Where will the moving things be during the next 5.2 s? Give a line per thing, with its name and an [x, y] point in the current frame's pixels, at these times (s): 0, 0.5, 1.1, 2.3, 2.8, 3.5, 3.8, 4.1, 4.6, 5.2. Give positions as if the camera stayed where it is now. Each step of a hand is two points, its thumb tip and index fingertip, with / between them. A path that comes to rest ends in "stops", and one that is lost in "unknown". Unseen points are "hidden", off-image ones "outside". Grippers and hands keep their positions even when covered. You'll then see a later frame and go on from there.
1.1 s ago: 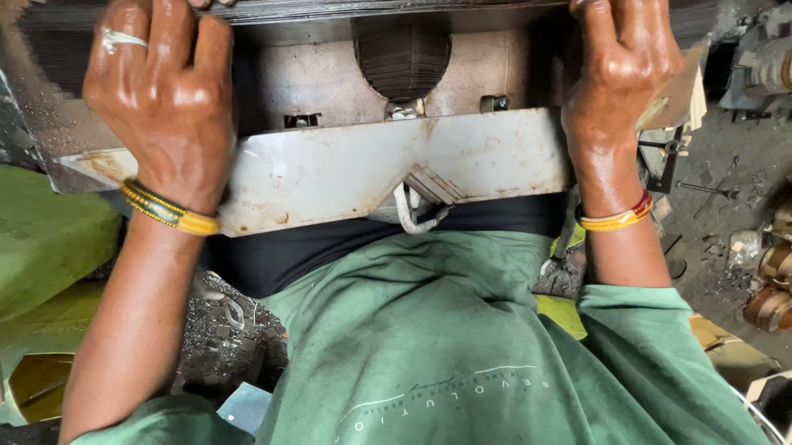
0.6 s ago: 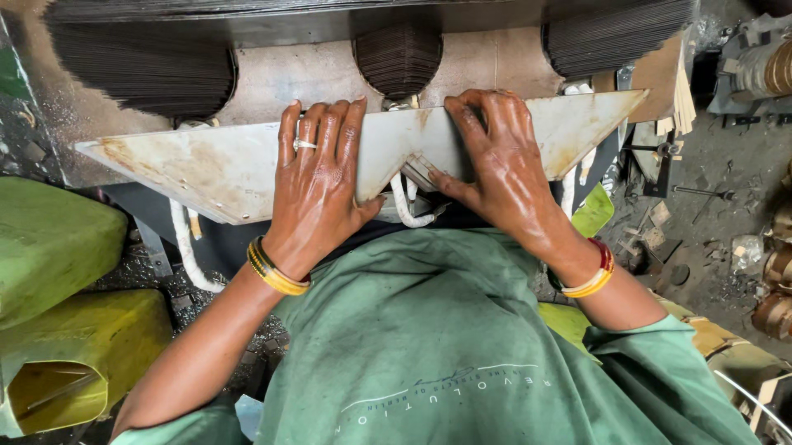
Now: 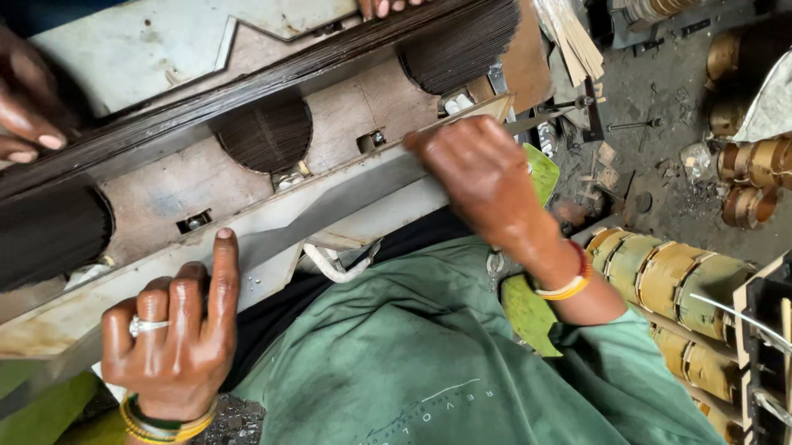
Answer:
thin notched steel lamination sheet: [316, 213] [339, 68] [318, 74] [260, 103] hidden hidden hidden hidden hidden hidden
thin notched steel lamination sheet: [340, 224] [340, 224] [340, 224] [340, 224] [303, 202] [305, 198] [294, 232] [242, 214] [134, 153] [130, 144]
left hand: [206, 267]/[219, 225] [219, 121]/[266, 62] [225, 110]/[226, 87] [173, 154]/[115, 76] [313, 265]/[249, 182] [296, 252]/[250, 196] [279, 256]/[283, 238] [45, 300]/[28, 289] outside outside
right hand: [437, 159]/[419, 142] outside outside [426, 87]/outside [349, 236]/[325, 163] [352, 220]/[339, 161] [385, 191]/[381, 186] [390, 162]/[368, 163] [310, 117]/[315, 112] [301, 101]/[300, 80]

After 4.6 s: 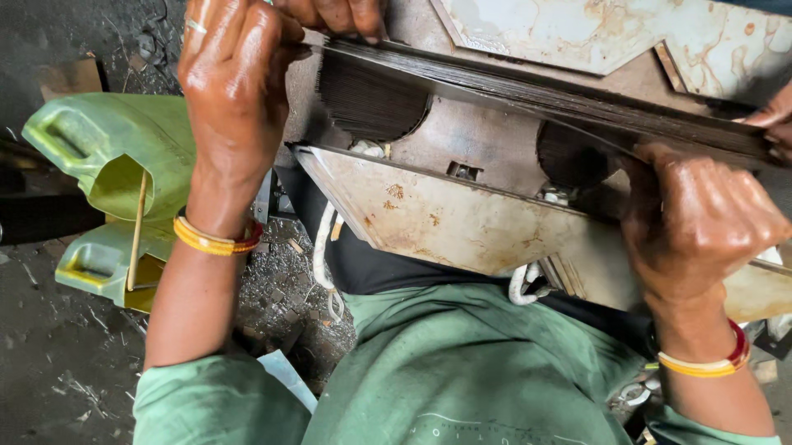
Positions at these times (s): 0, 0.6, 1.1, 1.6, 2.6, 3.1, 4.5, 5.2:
thin notched steel lamination sheet: [501, 103] [508, 95] [524, 111] [542, 115] hidden hidden hidden hidden
thin notched steel lamination sheet: [526, 229] [526, 229] [526, 229] [526, 229] [532, 222] [565, 221] [612, 124] [582, 120]
left hand: [279, 52]/[282, 39] [270, 58]/[260, 43] [312, 87]/[298, 78] [336, 81]/[346, 72] [505, 270]/[537, 201] [476, 210]/[513, 196] [560, 120]/[579, 108] [440, 98]/[447, 93]
right hand: [644, 171]/[652, 171] [664, 158]/[693, 145] [669, 144]/[705, 143] [717, 173]/[725, 149] [559, 277]/[614, 228] outside outside outside

